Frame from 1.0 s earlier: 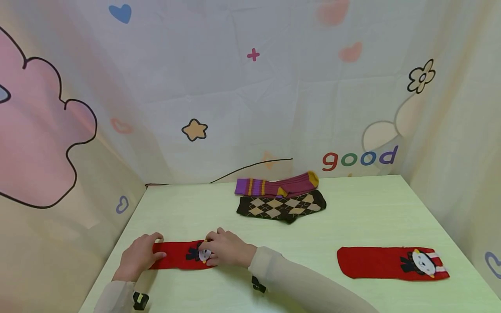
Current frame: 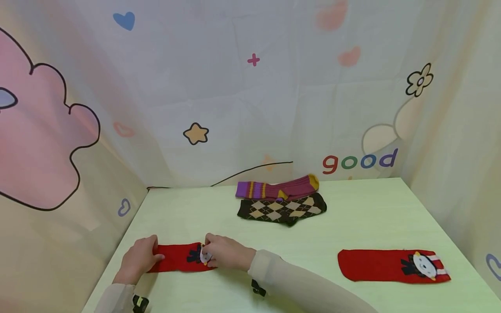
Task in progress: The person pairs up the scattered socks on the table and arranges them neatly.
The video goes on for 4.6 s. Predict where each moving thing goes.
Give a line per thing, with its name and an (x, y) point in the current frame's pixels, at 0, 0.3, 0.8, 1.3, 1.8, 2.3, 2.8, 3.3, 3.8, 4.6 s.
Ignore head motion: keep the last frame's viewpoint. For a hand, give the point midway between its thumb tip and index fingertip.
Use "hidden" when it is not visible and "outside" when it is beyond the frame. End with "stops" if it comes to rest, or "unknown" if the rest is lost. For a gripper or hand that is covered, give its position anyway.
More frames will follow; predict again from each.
red sock with cartoon figure: (183, 257) (182, 257) (181, 255) (182, 250) (186, 246) (191, 243) (195, 240) (201, 237) (206, 235) (217, 233)
left hand: (169, 248) (167, 250) (162, 246) (163, 242) (165, 239) (170, 236) (175, 233) (179, 230) (182, 228) (192, 225)
right hand: (212, 255) (212, 253) (208, 244) (211, 240) (215, 237) (222, 233) (227, 230) (234, 228) (238, 226) (251, 225)

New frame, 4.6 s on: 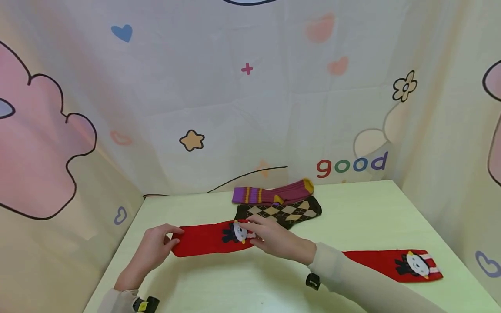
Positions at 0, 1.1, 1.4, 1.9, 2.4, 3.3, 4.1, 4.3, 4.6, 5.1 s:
red sock with cartoon figure: (214, 238) (231, 240) (235, 240) (240, 242) (245, 244) (257, 247) (273, 253) (275, 254) (277, 256) (280, 259)
left hand: (188, 231) (204, 232) (207, 232) (213, 233) (217, 234) (228, 237) (244, 242) (245, 243) (248, 247) (249, 248)
right hand: (248, 229) (264, 233) (267, 233) (273, 236) (277, 239) (288, 242) (303, 246) (304, 246) (305, 248) (307, 249)

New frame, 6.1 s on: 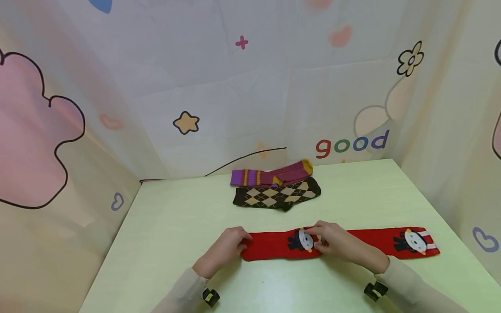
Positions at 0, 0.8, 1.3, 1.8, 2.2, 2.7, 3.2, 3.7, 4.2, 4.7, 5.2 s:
left hand: (252, 237) (253, 239) (253, 238) (252, 239) (253, 238) (260, 231) (278, 222) (299, 218) (319, 222) (335, 223) (343, 226)
right hand: (308, 234) (309, 236) (309, 237) (310, 238) (310, 239) (313, 229) (332, 217) (354, 216) (377, 219) (389, 222) (397, 226)

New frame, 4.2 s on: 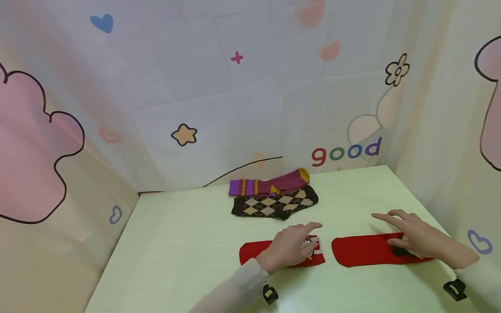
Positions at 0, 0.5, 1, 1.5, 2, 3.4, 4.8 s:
left hand: (318, 230) (333, 230) (341, 233) (346, 239) (344, 243) (344, 241) (344, 236)
right hand: (374, 225) (386, 227) (394, 231) (399, 235) (398, 235) (398, 236) (402, 237)

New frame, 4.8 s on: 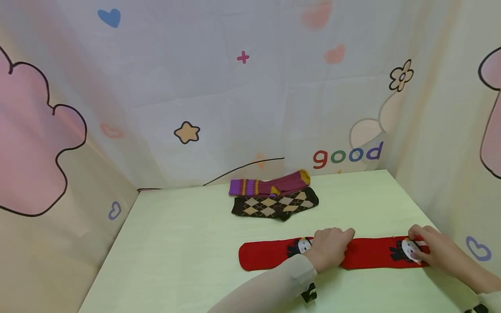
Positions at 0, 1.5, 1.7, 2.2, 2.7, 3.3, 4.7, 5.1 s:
red sock with cartoon figure: (384, 252) (379, 240) (378, 239) (376, 237) (372, 231) (367, 227) (340, 221) (329, 225)
left hand: (343, 239) (339, 233) (339, 231) (337, 229) (333, 225) (327, 222) (301, 219) (292, 220)
right hand: (401, 242) (402, 235) (402, 234) (400, 230) (396, 225) (393, 219) (366, 214) (355, 217)

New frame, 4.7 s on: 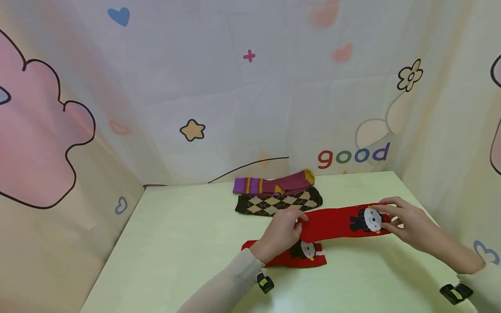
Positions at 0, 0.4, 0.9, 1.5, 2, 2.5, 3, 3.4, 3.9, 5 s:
red sock with cartoon figure: (344, 222) (332, 225) (321, 228) (307, 230) (296, 233) (290, 237) (287, 242) (286, 245) (286, 247) (285, 249)
left hand: (304, 218) (295, 219) (285, 220) (271, 222) (261, 226) (256, 229) (252, 233) (251, 236) (252, 238) (252, 241)
right hand: (371, 215) (360, 217) (349, 220) (336, 222) (325, 224) (318, 227) (314, 231) (314, 234) (313, 238) (313, 242)

